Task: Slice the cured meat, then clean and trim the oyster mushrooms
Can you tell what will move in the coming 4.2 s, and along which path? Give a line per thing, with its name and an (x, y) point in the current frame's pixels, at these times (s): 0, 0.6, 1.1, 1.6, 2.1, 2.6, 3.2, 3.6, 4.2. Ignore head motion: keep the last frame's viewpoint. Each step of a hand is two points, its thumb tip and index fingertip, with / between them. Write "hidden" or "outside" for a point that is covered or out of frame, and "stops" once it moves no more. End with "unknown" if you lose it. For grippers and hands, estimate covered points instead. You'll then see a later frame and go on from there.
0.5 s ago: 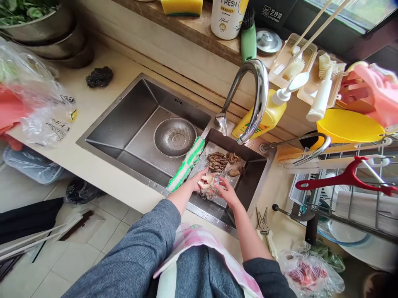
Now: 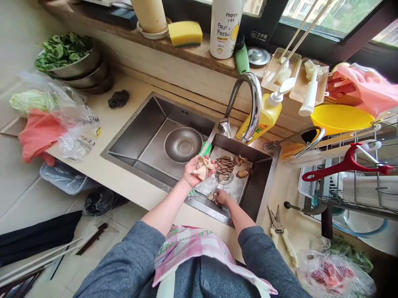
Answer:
white-handled kitchen scissors: (279, 230) (279, 230) (279, 230) (274, 228) (269, 223) (255, 227) (248, 226) (192, 192) (89, 179)
bunch of oyster mushroom pieces: (203, 168) (182, 146) stops
pale oyster mushroom stem clump: (214, 197) (221, 185) (230, 192) (241, 201) (235, 201) (243, 206) (247, 216) (155, 196) (36, 188)
left hand: (198, 155)/(208, 156) (196, 150)/(196, 146) (236, 202)/(236, 196) (243, 210)/(246, 200) (243, 211)/(241, 204) (250, 219)/(246, 218) (250, 231)/(247, 230) (157, 208)/(165, 203) (40, 187)/(51, 186)
right hand: (216, 188)/(217, 187) (219, 180)/(219, 181) (237, 193)/(237, 187) (273, 249)/(286, 236) (275, 253)/(277, 230) (270, 264)/(262, 233) (259, 259)/(255, 232) (185, 219)/(181, 200) (60, 190)/(64, 188)

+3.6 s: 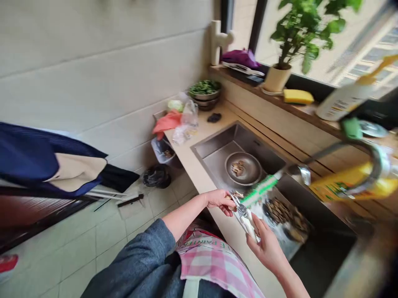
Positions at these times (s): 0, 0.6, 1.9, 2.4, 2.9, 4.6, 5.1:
white-handled kitchen scissors: (244, 214) (166, 155) outside stops
pale oyster mushroom stem clump: (234, 197) (156, 151) hidden (264, 221) (264, 222) (268, 228) (262, 217)
left hand: (237, 208)/(238, 208) (159, 152)/(160, 153) unknown
right hand: (249, 233)/(247, 214) (166, 158)/(168, 158) (284, 245)/(286, 241) (268, 219)/(265, 220) (270, 219)/(269, 222) (272, 221)/(270, 223) (263, 212)/(264, 216)

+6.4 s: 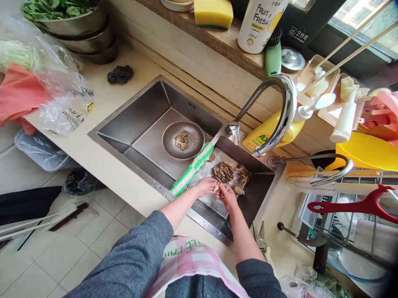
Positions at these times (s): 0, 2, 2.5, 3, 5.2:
single brown oyster mushroom cap: (239, 190) (239, 190) (239, 190) (225, 187) hidden
left hand: (220, 184)/(218, 183) (194, 209)/(200, 210) (213, 198)/(215, 196) (220, 181)/(219, 183) (203, 164)/(199, 160)
right hand: (219, 184)/(220, 186) (201, 163)/(202, 164) (228, 186)/(227, 188) unknown

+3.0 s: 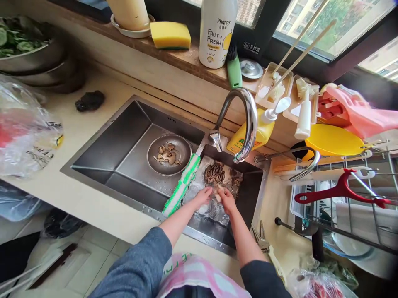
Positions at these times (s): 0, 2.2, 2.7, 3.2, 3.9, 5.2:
white-handled kitchen scissors: (264, 244) (264, 244) (264, 244) (264, 244) (263, 245) (45, 224)
small oyster mushroom cluster: (236, 176) (229, 178) (222, 188) (214, 206) (211, 210) outside
left hand: (213, 189)/(213, 191) (190, 178)/(186, 174) (215, 193)/(215, 183) (218, 207)/(215, 203) (214, 219)/(212, 212) outside

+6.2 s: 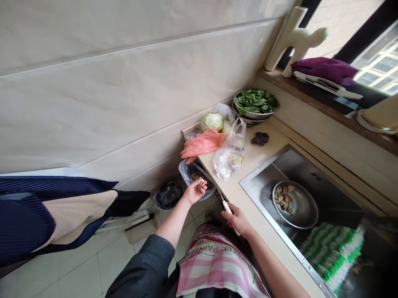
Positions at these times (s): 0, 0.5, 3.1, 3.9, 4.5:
white-handled kitchen scissors: (225, 204) outside outside stops
small oyster mushroom cluster: (201, 183) (291, 217) (347, 289) outside outside
left hand: (202, 180)/(202, 180) (287, 209)/(290, 210) (349, 272)/(347, 273) outside outside
right hand: (223, 212)/(221, 208) outside (347, 283)/(349, 291) outside outside

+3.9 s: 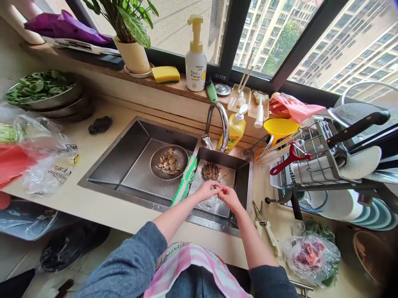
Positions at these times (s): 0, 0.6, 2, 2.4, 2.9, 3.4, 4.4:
large oyster mushroom cluster: (210, 171) (210, 171) (210, 171) (210, 171) (209, 178) (208, 186) (211, 201)
small oyster mushroom cluster: (220, 190) (216, 191) (209, 193) (173, 168) hidden hidden hidden
left hand: (221, 190)/(221, 187) (218, 186)/(215, 187) (217, 194)/(214, 194) (178, 165)/(176, 165) (205, 178)/(203, 176) (204, 177)/(207, 181) (209, 195)/(208, 185)
right hand: (216, 192)/(217, 192) (216, 189)/(217, 189) (222, 186)/(223, 188) (223, 196)/(225, 197) unknown

